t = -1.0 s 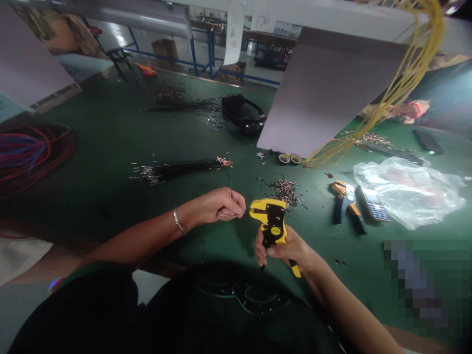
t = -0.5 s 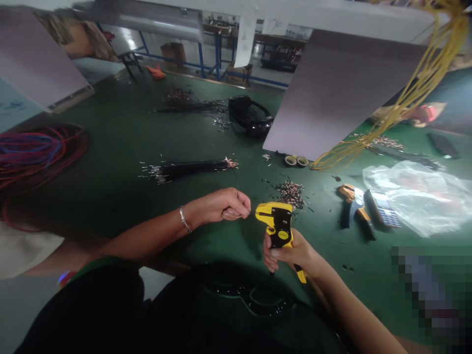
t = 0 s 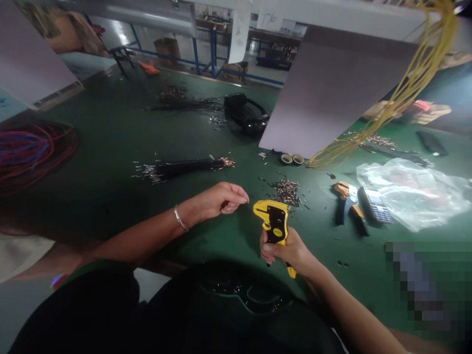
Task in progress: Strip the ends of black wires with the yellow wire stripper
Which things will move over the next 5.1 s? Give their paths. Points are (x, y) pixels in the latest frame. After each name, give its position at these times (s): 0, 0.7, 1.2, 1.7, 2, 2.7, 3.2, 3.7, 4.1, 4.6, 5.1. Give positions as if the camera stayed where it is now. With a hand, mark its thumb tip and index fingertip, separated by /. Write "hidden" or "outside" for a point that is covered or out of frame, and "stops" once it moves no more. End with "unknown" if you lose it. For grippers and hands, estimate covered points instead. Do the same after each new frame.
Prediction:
yellow and black wire stripper: (277, 227) (271, 231) (261, 241) (269, 236) (275, 229) (279, 221) (279, 225) (282, 227) (294, 222) (292, 203) (291, 198)
short black wire: (240, 199) (227, 164) (244, 165) (271, 161) (280, 158) (283, 154) (282, 155) (277, 164) (272, 144) (268, 158) (259, 160)
left hand: (247, 202)/(248, 201) (242, 175)/(247, 174) (248, 175)/(257, 179) (272, 171)/(277, 178) (284, 164)/(284, 172) (287, 160)/(285, 168) (283, 161)/(282, 168) (278, 165)/(277, 172) (271, 149)/(272, 156) (269, 164)/(272, 172) (268, 167)/(268, 174)
right hand: (263, 247)/(268, 243) (261, 247)/(262, 243) (260, 252)/(258, 252) (260, 247)/(262, 247) (260, 243)/(265, 241) (263, 233)/(270, 230) (260, 235)/(267, 233) (262, 235)/(267, 236) (272, 233)/(276, 232) (271, 215)/(275, 207) (269, 210)/(275, 204)

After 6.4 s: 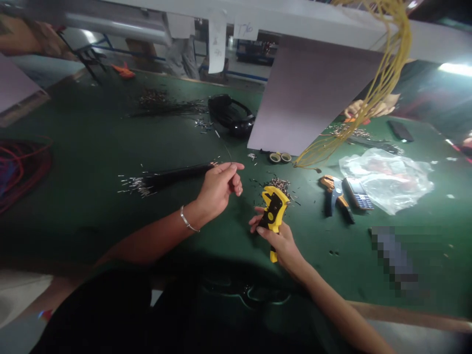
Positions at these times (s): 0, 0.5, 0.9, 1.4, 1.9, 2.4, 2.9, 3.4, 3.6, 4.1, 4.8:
yellow and black wire stripper: (274, 214) (276, 213) (278, 210) (277, 211) (272, 211) (276, 217) (278, 223) (277, 224) (276, 224) (278, 226) (276, 229)
short black wire: (232, 162) (233, 164) (237, 167) (235, 167) (236, 169) (239, 173) stops
left hand: (238, 166)/(243, 168) (238, 168)/(244, 170) (242, 172)/(248, 174) (239, 170)/(245, 173) (242, 172)/(248, 175) (243, 176)/(248, 178) (246, 179)/(250, 182) stops
right hand: (257, 229)/(257, 211) (264, 230)/(255, 213) (266, 225)/(259, 208) (261, 231)/(258, 209) (260, 233)/(255, 209) (266, 245)/(253, 218) (273, 255)/(253, 229) (270, 255)/(253, 233) (269, 256)/(254, 237) (270, 257)/(257, 242) (262, 252)/(260, 247)

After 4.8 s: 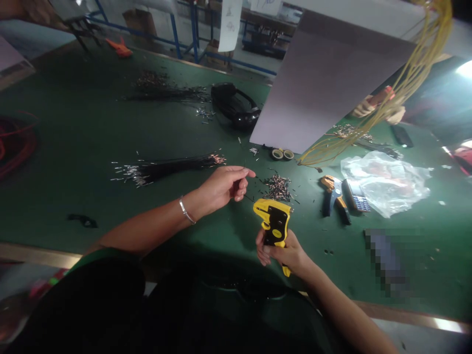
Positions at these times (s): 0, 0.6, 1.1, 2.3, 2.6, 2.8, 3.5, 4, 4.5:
yellow and black wire stripper: (277, 226) (264, 229) (257, 232) (266, 222) (268, 223) (267, 230) (271, 223) (280, 227) (284, 235)
short black wire: (244, 169) (247, 161) (254, 163) (257, 173) (258, 177) (255, 176) (259, 183) stops
left hand: (250, 172)/(255, 176) (253, 166)/(262, 169) (255, 171)/(263, 175) (258, 177)/(258, 185) (259, 181)/(258, 189) (260, 181)/(258, 189) (260, 185)/(260, 192) (262, 186)/(260, 193) (265, 187)/(262, 195)
right hand: (261, 249)/(259, 243) (253, 248)/(254, 243) (254, 251)/(251, 248) (263, 249)/(261, 243) (267, 250)/(264, 243) (270, 255)/(265, 248) (277, 254)/(273, 246) (288, 265)/(280, 255) (292, 272)/(281, 260)

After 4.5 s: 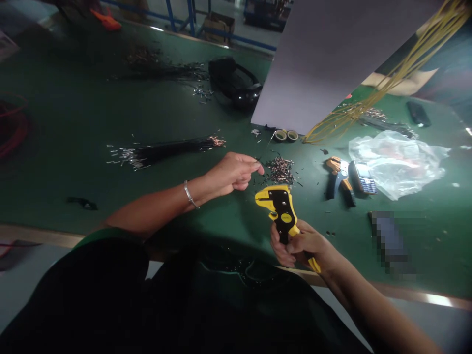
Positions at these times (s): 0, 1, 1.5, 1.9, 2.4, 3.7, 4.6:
yellow and black wire stripper: (283, 214) (328, 197) (277, 179) (278, 179) (272, 179) (300, 172) (275, 182)
short black wire: (259, 160) (246, 140) (252, 144) (253, 148) (251, 143) (243, 159) (234, 150)
left hand: (264, 165)/(261, 174) (248, 142)/(250, 148) (253, 151)/(258, 159) (255, 154)/(261, 162) (253, 151)/(260, 159) (257, 179)/(256, 179) (253, 164)/(250, 166)
right hand: (291, 249)/(280, 238) (315, 227)/(309, 213) (259, 196)/(260, 191) (256, 199)/(258, 192) (250, 203)/(253, 194) (274, 194)/(277, 182) (259, 207)/(255, 189)

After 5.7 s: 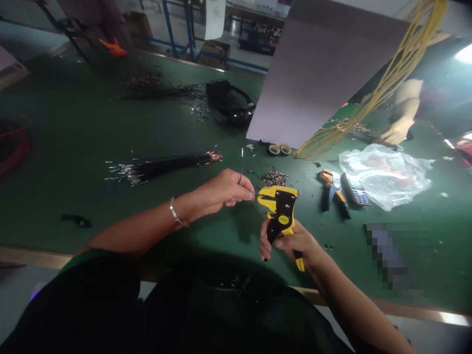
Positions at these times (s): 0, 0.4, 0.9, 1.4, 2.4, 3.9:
yellow and black wire stripper: (282, 215) (282, 217) (289, 234) (276, 258) (275, 255) (269, 251)
short black wire: (241, 175) (241, 176) (252, 190) (242, 222) (237, 217) (248, 212)
left hand: (254, 198)/(254, 197) (255, 200)/(254, 199) (257, 213)/(259, 215) (244, 235)/(239, 245) (239, 232)/(236, 238) (248, 218)/(248, 227)
right hand: (277, 246)/(265, 236) (276, 248)/(270, 243) (283, 263)/(278, 256) (291, 279)/(292, 278) (291, 268)/(289, 269) (290, 264)/(285, 258)

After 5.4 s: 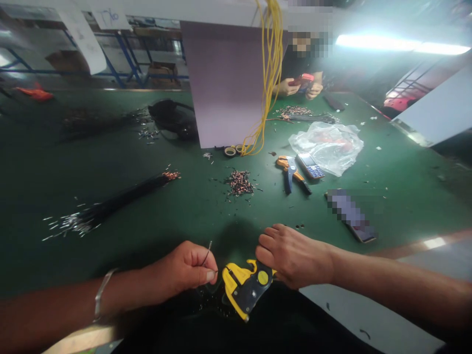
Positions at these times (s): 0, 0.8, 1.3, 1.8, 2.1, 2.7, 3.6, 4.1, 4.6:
yellow and black wire stripper: (252, 285) (262, 280) (267, 244) (255, 220) (248, 207) (232, 229) (234, 234) stops
short black wire: (205, 259) (209, 249) (189, 227) (183, 212) (188, 210) (190, 218) (214, 244) (214, 245) (227, 238)
left hand: (216, 277)/(211, 283) (218, 266)/(215, 270) (199, 240)/(197, 243) (199, 218)/(196, 223) (204, 215)/(205, 219) (210, 219)/(212, 222) (212, 238)/(217, 243) (212, 238)/(217, 246) (226, 237)/(231, 240)
right hand: (273, 264)/(268, 263) (276, 277)/(277, 279) (285, 243)/(280, 243) unknown

